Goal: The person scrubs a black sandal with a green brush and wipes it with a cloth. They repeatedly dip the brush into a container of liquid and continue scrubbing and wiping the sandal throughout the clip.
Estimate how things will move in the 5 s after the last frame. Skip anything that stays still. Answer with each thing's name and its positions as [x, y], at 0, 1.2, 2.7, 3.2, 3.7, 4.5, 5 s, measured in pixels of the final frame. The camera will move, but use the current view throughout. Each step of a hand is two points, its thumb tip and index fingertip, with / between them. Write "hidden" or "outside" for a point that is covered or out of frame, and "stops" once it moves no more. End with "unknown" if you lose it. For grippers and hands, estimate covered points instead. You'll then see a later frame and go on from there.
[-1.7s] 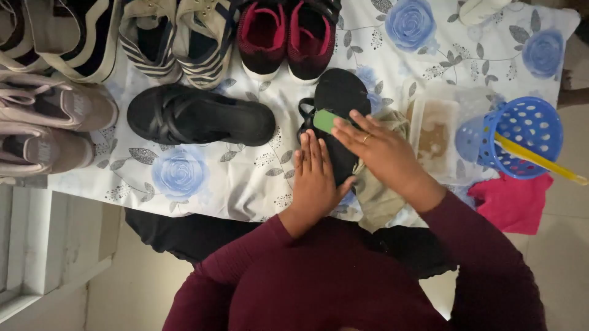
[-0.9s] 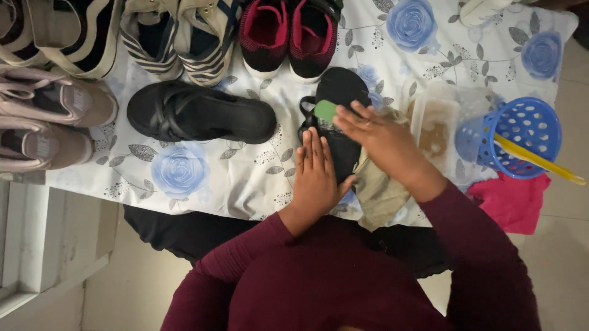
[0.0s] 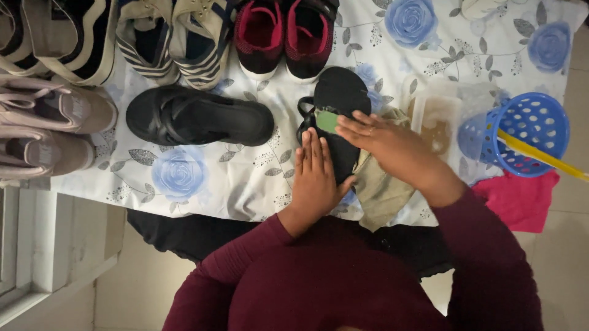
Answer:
green scrub brush: [330, 122] [351, 125] [369, 127] [367, 128] [363, 134] [336, 124] [336, 121]
right hand: [363, 144]/[339, 124] [379, 152]/[363, 128] [394, 155]/[376, 134] [390, 160]/[373, 135] [389, 165]/[370, 143] [378, 144]/[342, 127] [380, 134]/[342, 120]

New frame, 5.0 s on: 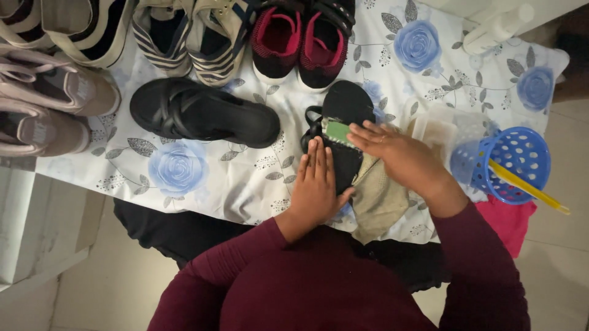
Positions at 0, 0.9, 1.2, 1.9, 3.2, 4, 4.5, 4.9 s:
green scrub brush: [341, 132] [349, 125] [349, 136] [347, 136] [365, 150] [347, 142] [345, 137] [341, 134]
right hand: [381, 151]/[347, 133] [381, 148]/[358, 127] [390, 161]/[358, 142] [379, 168]/[359, 145] [395, 182]/[379, 161] [380, 179]/[360, 151] [380, 160]/[354, 143] [378, 156]/[348, 141]

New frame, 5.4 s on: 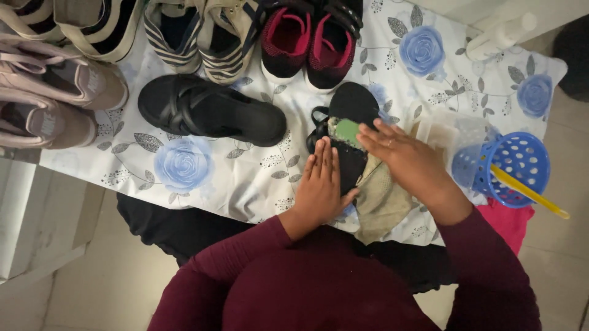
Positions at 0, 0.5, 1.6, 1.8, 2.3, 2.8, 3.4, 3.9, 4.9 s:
green scrub brush: [350, 131] [349, 138] [439, 175] [450, 186] stops
beige cloth: [382, 195] [382, 195] [382, 195] [406, 173] [402, 174] [411, 172] [403, 153] [394, 149] [392, 145]
left hand: [358, 190]/[334, 147] [358, 190]/[335, 148] [375, 215]/[390, 195] [379, 206]/[378, 204] [382, 194]/[382, 195] [371, 201]/[376, 197] [357, 197]/[341, 169] [359, 192]/[342, 166] [361, 191]/[344, 160]
right hand: [387, 151]/[357, 134] [387, 159]/[362, 143] [445, 208]/[450, 194] [411, 218]/[413, 210] [361, 217]/[369, 206] [394, 208]/[396, 208] [330, 108]/[333, 114] [325, 129]/[326, 120] [329, 131]/[329, 132]

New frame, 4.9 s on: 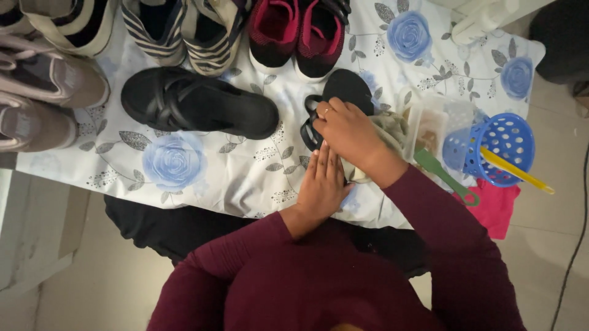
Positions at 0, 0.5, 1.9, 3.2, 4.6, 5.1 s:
beige cloth: [387, 136] [385, 140] [390, 142] [382, 149] [388, 148] [375, 158]
left hand: [356, 183]/[338, 154] [358, 180]/[339, 149] [357, 188]/[337, 155] [356, 184]/[343, 149] [356, 196]/[340, 150] [357, 198]/[342, 149]
right hand: [322, 125]/[322, 126] [346, 128]/[333, 132] [330, 107]/[327, 111] [368, 137]/[371, 126] [353, 129]/[357, 127] [374, 129]/[376, 130]

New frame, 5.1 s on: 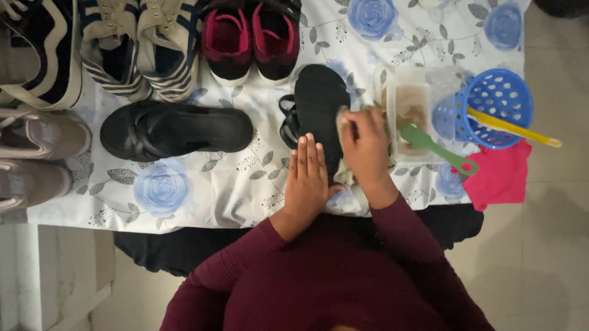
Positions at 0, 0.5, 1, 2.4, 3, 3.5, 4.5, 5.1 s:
green scrub brush: [434, 147] [434, 147] [434, 147] [418, 144] [435, 153] [437, 147] [440, 146] [428, 147]
beige cloth: [354, 147] [354, 149] [357, 152] [368, 138] stops
left hand: [346, 190]/[318, 145] [350, 189]/[319, 145] [349, 196]/[319, 144] [418, 192]/[410, 144] [413, 174]/[406, 139] [413, 175]/[409, 139] [413, 176]/[408, 141] [412, 183]/[406, 142]
right hand: [346, 118]/[348, 118] [351, 118]/[350, 111] [359, 129]/[350, 116] [439, 172]/[438, 151] [458, 175]/[466, 152] [443, 175]/[448, 153] [457, 179]/[456, 153] [444, 181]/[445, 153]

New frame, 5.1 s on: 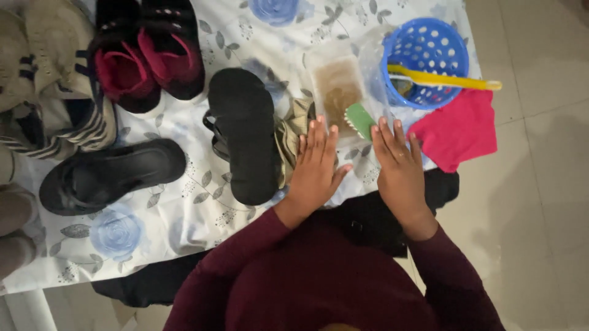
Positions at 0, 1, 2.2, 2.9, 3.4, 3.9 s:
green scrub brush: [363, 123] [247, 144] [245, 141] [253, 158] [249, 145] [240, 147]
left hand: [353, 165]/[333, 126] [278, 182]/[219, 166] stops
right hand: [387, 154]/[374, 127] [277, 156]/[253, 143] [276, 154]/[252, 142] [284, 173]/[260, 154] [280, 168]/[259, 143] [274, 159]/[248, 149]

